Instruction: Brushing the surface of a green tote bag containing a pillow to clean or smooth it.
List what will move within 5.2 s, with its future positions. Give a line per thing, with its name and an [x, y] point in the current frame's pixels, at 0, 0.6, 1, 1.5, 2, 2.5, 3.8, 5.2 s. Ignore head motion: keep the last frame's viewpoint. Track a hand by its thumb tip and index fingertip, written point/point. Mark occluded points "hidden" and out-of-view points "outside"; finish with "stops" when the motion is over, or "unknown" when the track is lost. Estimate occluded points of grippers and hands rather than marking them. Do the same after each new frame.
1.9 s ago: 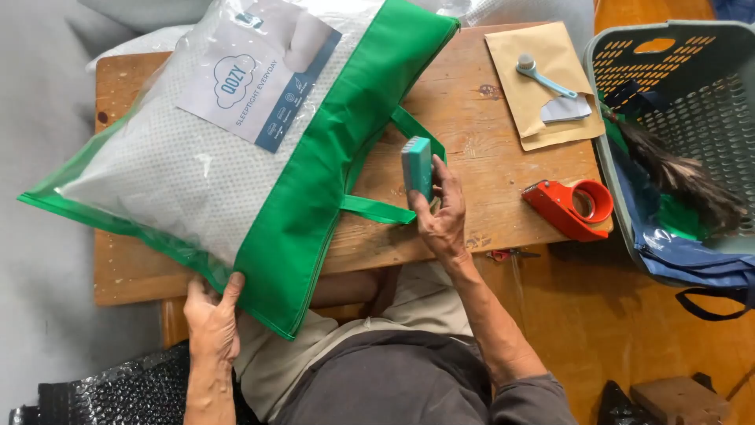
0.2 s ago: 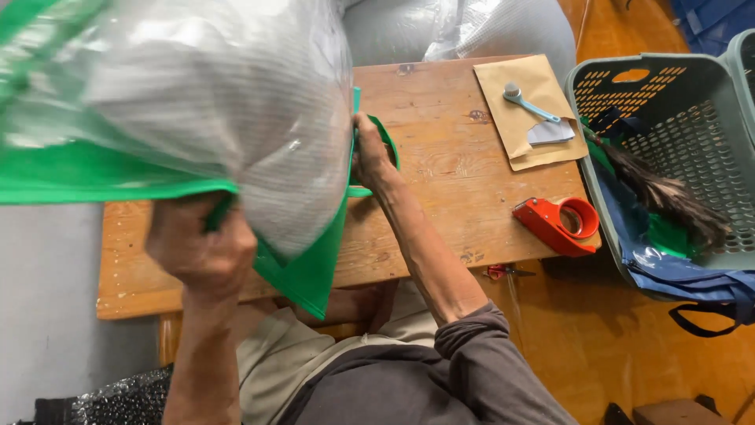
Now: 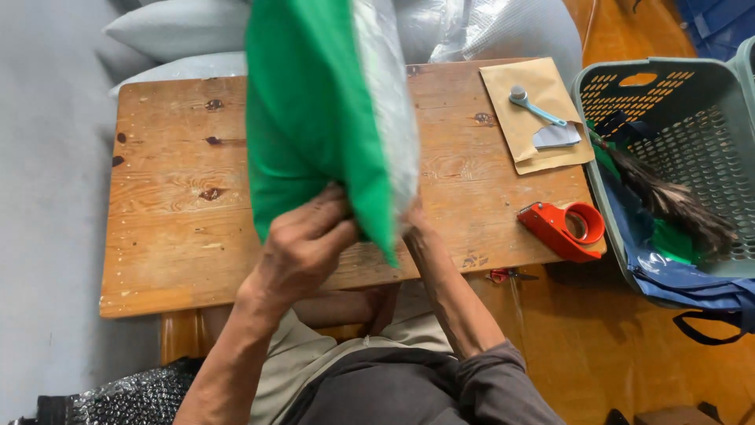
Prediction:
green tote bag with pillow: [330, 106] [366, 156] [356, 154] [307, 162] [297, 176] [310, 187] [302, 192] [296, 199]
teal block brush: [395, 138] [496, 214] [427, 220] [485, 125] [468, 224] [542, 184] [463, 82] [312, 103]
left hand: [349, 225]/[359, 231] [345, 253]/[322, 216] [254, 191]/[205, 184] [266, 221]/[201, 183] [214, 236]/[177, 185] [294, 236]/[235, 190] [219, 246]/[129, 171] [337, 233]/[263, 179]
right hand: [392, 165]/[387, 168] [486, 222]/[494, 209] [418, 239]/[435, 219] [463, 148]/[491, 134] [462, 242]/[480, 225] [547, 178]/[518, 167] [450, 94]/[472, 92] [300, 115]/[307, 99]

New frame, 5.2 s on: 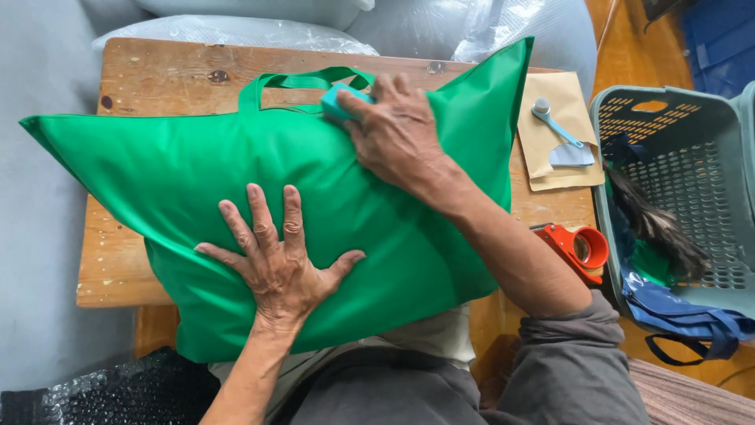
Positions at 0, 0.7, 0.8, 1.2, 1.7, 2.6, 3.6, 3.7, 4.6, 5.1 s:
green tote bag with pillow: [324, 213] [328, 213] [326, 215] [328, 217] [333, 210] [327, 200] [326, 191] [323, 190] [326, 196] [326, 185]
teal block brush: [348, 105] [420, 99] [475, 80] [341, 109] [506, 77] [479, 93] [323, 161] [341, 146] [399, 124] [480, 124]
left hand: [365, 252]/[289, 188] [365, 258]/[285, 192] [366, 253]/[287, 188] [366, 245]/[286, 183] [364, 234]/[288, 171] [351, 207]/[282, 145] [325, 197]/[278, 116] [328, 203]/[272, 118] [321, 176]/[274, 110] [332, 181]/[274, 107]
right hand: [334, 118]/[341, 99] [432, 115]/[429, 81] [468, 95]/[474, 66] [353, 130]/[348, 94] [504, 86]/[517, 60] [470, 111]/[490, 78] [335, 174]/[321, 146] [338, 167]/[334, 137] [407, 145]/[413, 104] [473, 133]/[482, 108]

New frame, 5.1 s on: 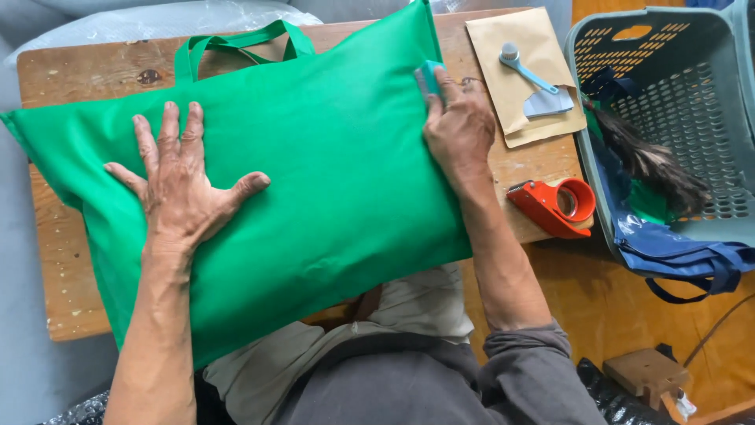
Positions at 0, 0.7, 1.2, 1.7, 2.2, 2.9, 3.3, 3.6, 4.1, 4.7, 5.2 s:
green tote bag with pillow: [265, 183] [269, 193] [270, 191] [268, 199] [268, 198] [270, 199] [272, 199] [267, 197] [265, 198] [259, 171] [262, 164]
teal block brush: [432, 86] [280, 152] [430, 101] [454, 98] [362, 155] [480, 114] [271, 200] [414, 141] [452, 138] [435, 94] [382, 116]
left hand: [266, 178]/[192, 105] [228, 170]/[190, 106] [260, 168]/[189, 102] [297, 219]/[233, 128] [320, 259]/[244, 150] unknown
right hand: [426, 98]/[431, 68] [297, 177]/[292, 135] [424, 112]/[436, 90] [446, 110]/[464, 83] [357, 176]/[364, 146] [470, 120]/[493, 99] [273, 215]/[261, 184] [400, 154]/[415, 116] [454, 143]/[451, 130] [426, 109]/[449, 76] [379, 138]/[389, 104]

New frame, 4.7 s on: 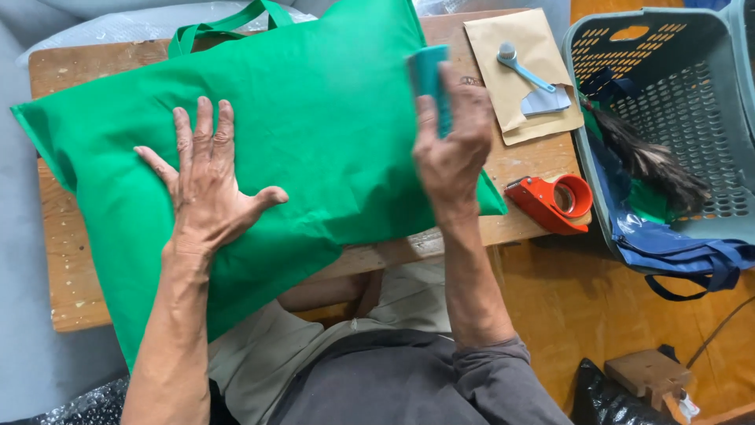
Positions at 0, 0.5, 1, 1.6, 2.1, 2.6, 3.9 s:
teal block brush: [431, 85] [380, 107] [450, 107] [332, 147] [440, 125] [286, 200] [290, 206]
left hand: [283, 191]/[223, 103] [280, 199]/[224, 116] [288, 200]/[231, 115] [273, 194]/[225, 113] [290, 196]/[232, 114] [296, 244]/[242, 145] [261, 245]/[234, 145]
right hand: [421, 100]/[444, 67] [376, 129]/[386, 96] [448, 112]/[455, 99] [330, 168]/[332, 139] [441, 132]/[440, 121] [299, 219]/[295, 193] [308, 224]/[301, 202]

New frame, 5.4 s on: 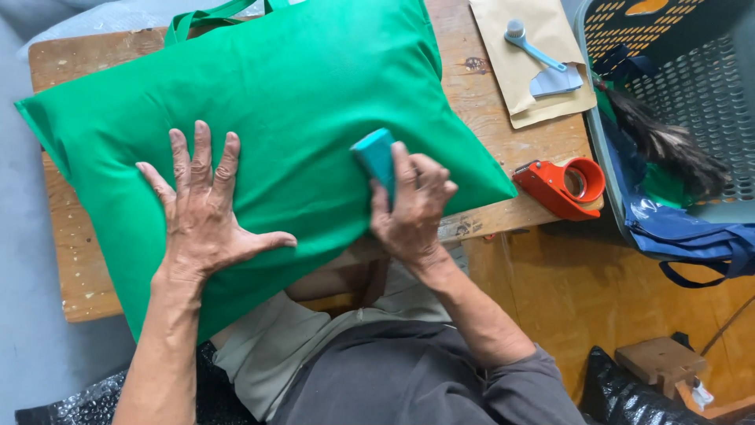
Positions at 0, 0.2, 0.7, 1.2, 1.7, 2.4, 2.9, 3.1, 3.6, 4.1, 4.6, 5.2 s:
green tote bag with pillow: [260, 142] [256, 146] [260, 147] [259, 145] [253, 146] [264, 143] [263, 145] [266, 143] [262, 144] [260, 149] [259, 160] [253, 155]
teal block brush: [377, 162] [461, 131] [449, 111] [356, 193] [482, 168] [472, 187] [502, 179] [458, 168] [494, 141] [484, 179] [434, 70] [144, 64]
left hand: [295, 247]/[233, 135] [297, 248]/[236, 138] [299, 250]/[236, 138] [313, 252]/[244, 163] [303, 243]/[246, 165] [302, 243]/[248, 166] [317, 228]/[242, 156] [318, 230]/[241, 158] [320, 234]/[246, 166] [318, 235]/[246, 167] [320, 235]/[250, 172] [321, 244]/[251, 191]
right hand: [374, 180]/[399, 145] [452, 141]/[472, 120] [458, 123]/[461, 98] [360, 213]/[389, 176] [455, 177]/[496, 157] [451, 195]/[482, 188] [493, 182]/[521, 172] [456, 180]/[490, 150] [491, 144]/[503, 118] [487, 183]/[486, 159] [428, 86]/[447, 48] [182, 78]/[154, 56]

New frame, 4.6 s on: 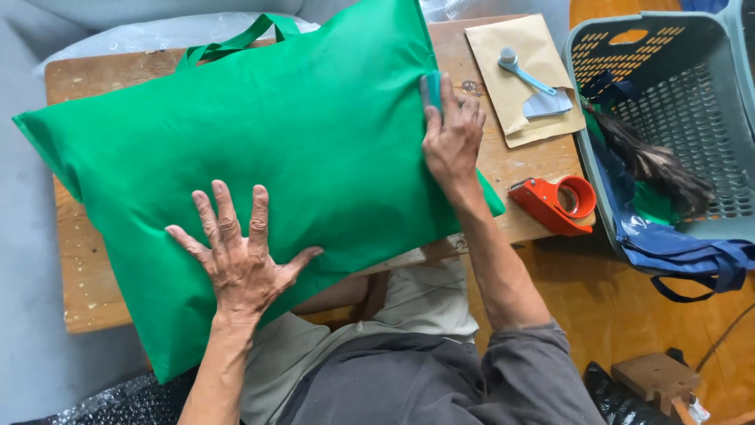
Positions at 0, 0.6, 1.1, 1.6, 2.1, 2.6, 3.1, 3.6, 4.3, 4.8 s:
green tote bag with pillow: [265, 177] [261, 173] [262, 179] [257, 180] [273, 172] [298, 152] [291, 159] stops
teal block brush: [432, 94] [163, 88] outside [457, 139] [443, 137] [449, 149] [333, 126] [192, 133] [295, 145] [145, 181]
left hand: [324, 249]/[259, 188] [325, 258]/[260, 207] [324, 260]/[258, 206] [298, 255]/[225, 197] [162, 238]/[113, 206] [188, 180]/[105, 163] [377, 138]/[325, 113] [220, 147]/[183, 129] [301, 165]/[272, 135] [175, 187]/[134, 173]
right hand: [426, 109]/[444, 75] [198, 100]/[173, 80] outside [449, 144]/[476, 114] [439, 145]/[455, 124] [433, 157]/[473, 135] [394, 107]/[377, 94] [392, 93]/[386, 75] stops

